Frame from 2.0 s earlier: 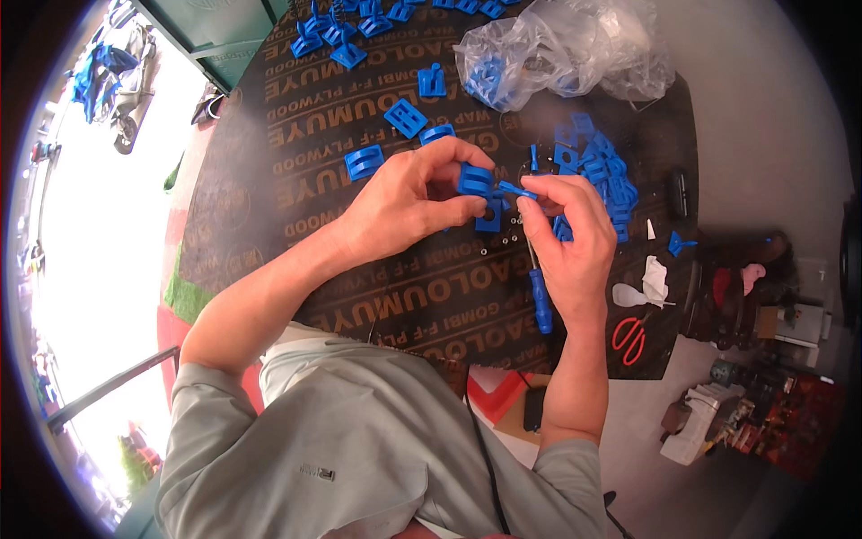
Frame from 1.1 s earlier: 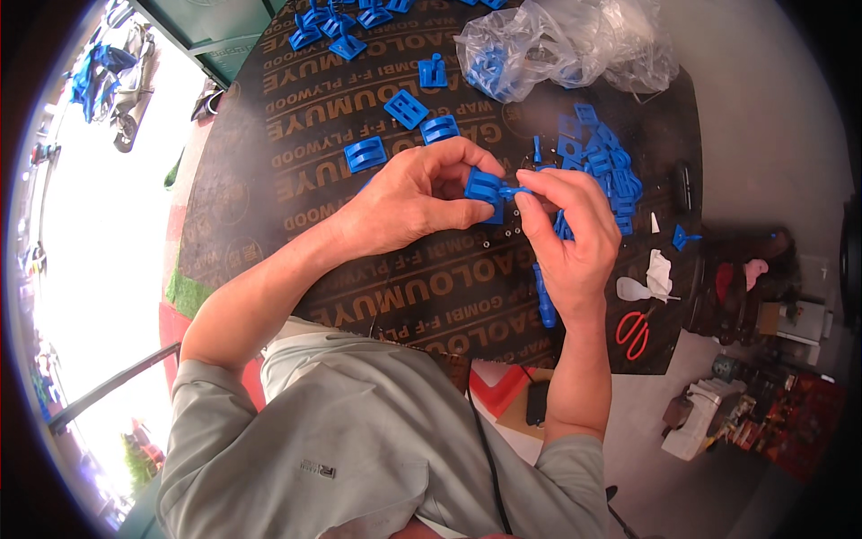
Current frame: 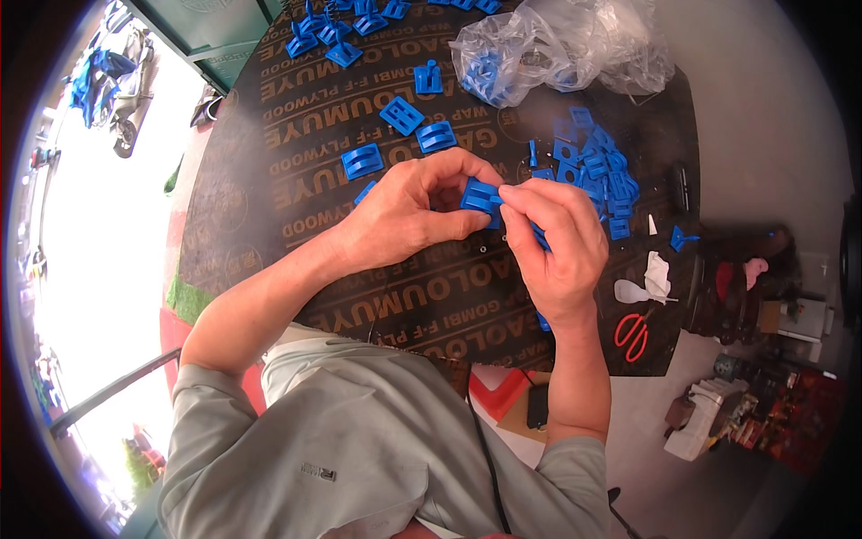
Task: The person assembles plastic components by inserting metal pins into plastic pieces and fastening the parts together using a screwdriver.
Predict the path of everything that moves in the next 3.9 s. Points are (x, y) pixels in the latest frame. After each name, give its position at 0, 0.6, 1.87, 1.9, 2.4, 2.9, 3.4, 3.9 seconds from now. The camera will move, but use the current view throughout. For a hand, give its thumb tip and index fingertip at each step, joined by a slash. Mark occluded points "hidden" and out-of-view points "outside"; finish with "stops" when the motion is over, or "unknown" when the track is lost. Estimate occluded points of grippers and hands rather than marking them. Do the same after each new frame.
blue plastic ribbed base bracket: (481, 198) (492, 182) (460, 204) (461, 203) (477, 176) (467, 168) (461, 171) (457, 171)
blue plastic stem peg: (498, 198) (469, 195) hidden hidden (468, 154) (458, 139) stops
left hand: (482, 224)/(492, 190) (467, 207)/(470, 175) (472, 214)/(487, 186) (471, 214)/(486, 187) (471, 181)/(472, 164) (465, 164)/(464, 156) (454, 142)/(471, 147) (452, 140)/(456, 144)
right hand: (507, 204)/(512, 190) (507, 214)/(523, 207) (499, 210)/(499, 184) (497, 209)/(497, 182) (571, 169)/(575, 149) (569, 150)/(572, 133) (568, 144)/(572, 146) (487, 190)/(490, 177)

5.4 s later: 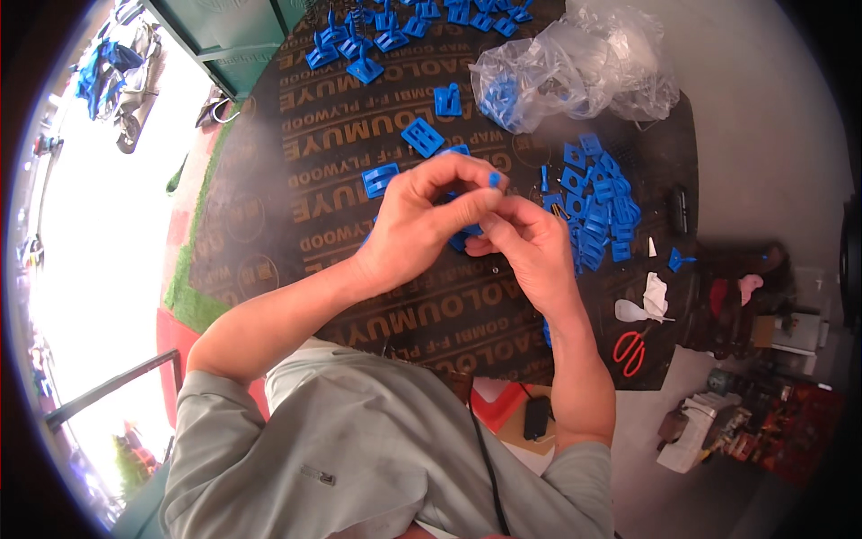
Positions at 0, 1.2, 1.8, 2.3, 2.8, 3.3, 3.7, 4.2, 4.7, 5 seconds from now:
blue plastic ribbed base bracket: (471, 225) (479, 215) (482, 216) (493, 213) (488, 210) (487, 209) (485, 227) (480, 218) (477, 207) (486, 210)
blue plastic stem peg: (494, 181) (479, 169) (479, 175) (481, 193) (475, 193) (483, 196) (490, 210) (482, 192) (490, 184) (493, 186)
left hand: (487, 196)/(489, 185) (467, 166)/(477, 166) (475, 180)/(476, 182) (483, 209)/(481, 193) (473, 209)/(473, 194) (477, 199)/(483, 187) (478, 212)/(493, 195) (464, 199)/(479, 191) (456, 187)/(475, 172) (466, 194)/(484, 172)
right hand: (488, 212)/(476, 203) (503, 215)/(489, 207) (505, 214)/(490, 209) (508, 208)/(491, 207) (505, 205)/(485, 206) (509, 202)/(489, 205) (505, 205)/(492, 196) (512, 199)/(502, 200) (516, 206)/(501, 191) (522, 201)/(508, 187)

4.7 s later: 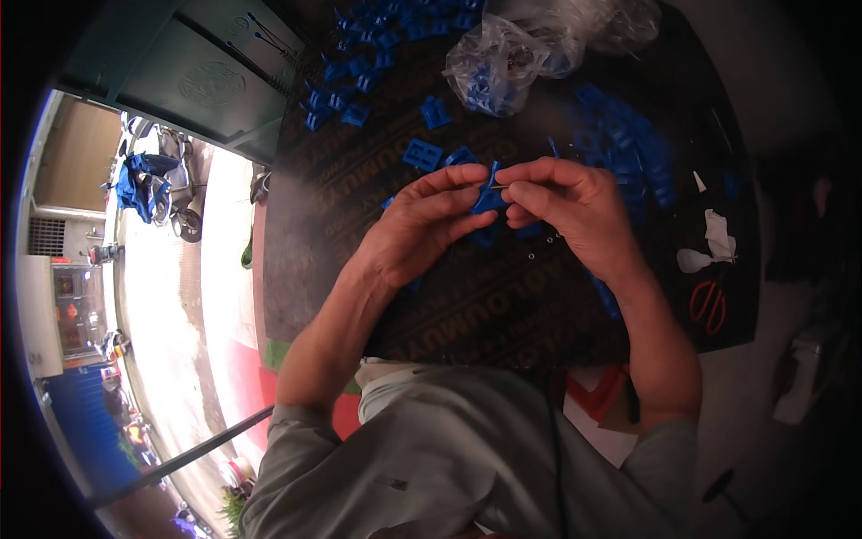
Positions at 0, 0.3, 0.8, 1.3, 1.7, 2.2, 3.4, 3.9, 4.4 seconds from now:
blue plastic ribbed base bracket: (489, 201) (497, 201) (500, 195) (498, 179) (491, 186) (497, 201) (473, 222) (485, 217) (493, 217)
blue plastic stem peg: (493, 175) (495, 176) (496, 170) (487, 164) (475, 169) (475, 171) (460, 188) (473, 183) (484, 179)
thin metal pin: (498, 187) (505, 185) (510, 182) (509, 181) (507, 181) (506, 180) (493, 207) (495, 206) (507, 204)
left hand: (460, 190)/(477, 169) (469, 193)/(484, 166) (476, 191)/(481, 172) (478, 183)/(486, 169) (473, 180)/(482, 167) (473, 188)/(479, 169) (449, 208)/(470, 156) (468, 202)/(475, 166) (475, 188)/(486, 172)
right hand: (517, 187)/(501, 179) (521, 181)/(505, 172) (525, 174)/(509, 171) (508, 196)/(502, 182) (496, 209)/(489, 198) (524, 182)/(512, 172) (514, 209)/(515, 199) stops

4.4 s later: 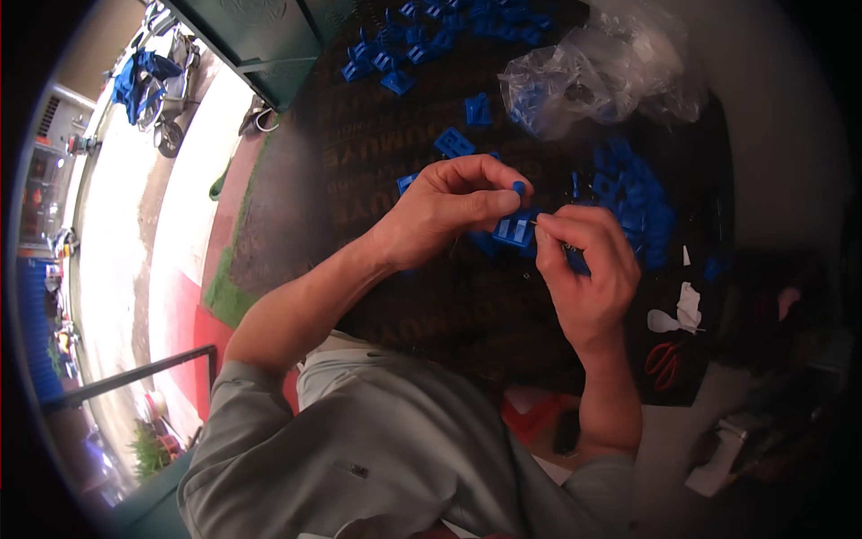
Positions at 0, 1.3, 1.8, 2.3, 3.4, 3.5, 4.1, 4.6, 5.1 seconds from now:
blue plastic ribbed base bracket: (515, 229) (508, 219) (519, 225) (522, 228) (529, 202) (530, 204) stops
right hand: (540, 228)/(548, 220) (524, 226)/(536, 222) (538, 226)/(550, 225) (541, 224)/(550, 220) (532, 217)/(541, 210) (530, 217)/(540, 210) (531, 213)/(540, 208) (531, 214)/(539, 208) (539, 211)/(538, 198)

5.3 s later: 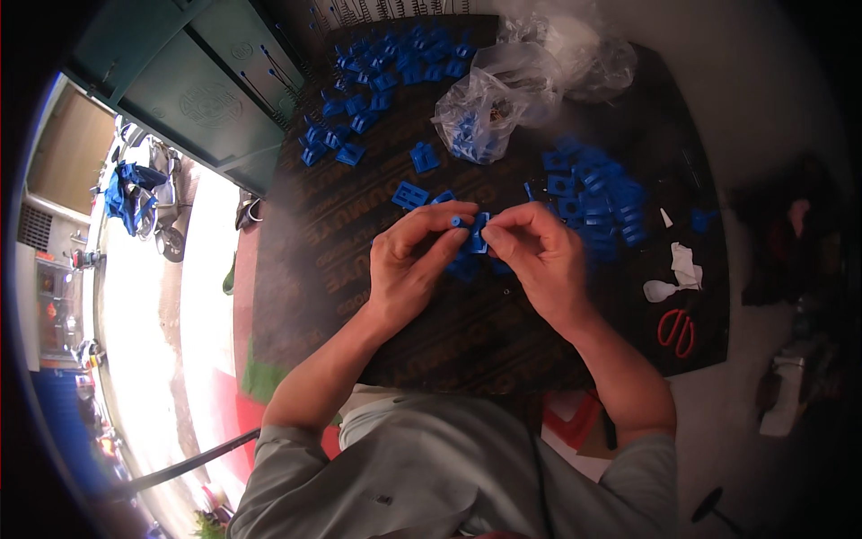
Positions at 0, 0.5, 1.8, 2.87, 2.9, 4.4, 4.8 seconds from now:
blue plastic ribbed base bracket: (480, 233) (482, 241) (492, 231) (496, 237) (496, 236) (506, 266) (502, 270)
blue plastic stem peg: (459, 222) (465, 225) (506, 204) (496, 216) (496, 215) (500, 252) (498, 252)
left hand: (459, 236)/(464, 226) (462, 238)/(469, 225) (485, 250)/(487, 209) (478, 241)/(485, 220) (477, 240)/(485, 223) (487, 263)/(496, 224) (488, 264)/(496, 216)
right hand: (488, 233)/(494, 230) (484, 230)/(488, 224) (517, 213)/(501, 211) (510, 211)/(506, 198) (510, 212)/(505, 199) (501, 218)/(492, 206) (497, 215)/(497, 196)

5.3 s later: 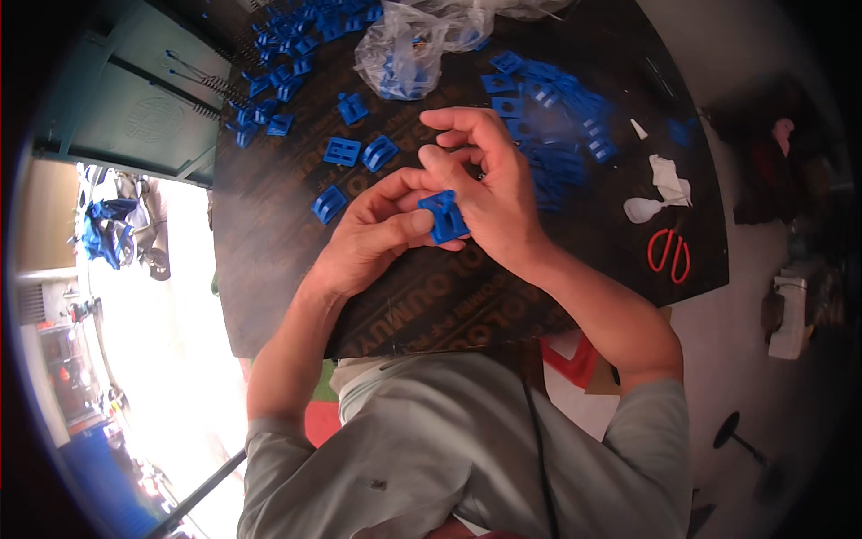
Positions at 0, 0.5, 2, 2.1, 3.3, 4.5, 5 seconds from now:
blue plastic ribbed base bracket: (444, 217) (370, 165) (365, 156) (364, 157) (425, 172) (421, 172) (427, 160)
blue plastic stem peg: (440, 206) (363, 154) (358, 155) (357, 156) (415, 177) (442, 162) (445, 148)
left hand: (426, 215)/(448, 183) (340, 163)/(377, 127) (326, 160)/(367, 121) (326, 159)/(367, 120) (394, 173)/(418, 144) (428, 190)/(423, 146) (431, 178)/(421, 150)
right hand: (427, 157)/(429, 124) (441, 173)/(440, 166) (479, 242)/(482, 231) (478, 241)/(482, 232) (439, 170)/(440, 157) (439, 165)/(434, 158) (456, 162)/(444, 144)

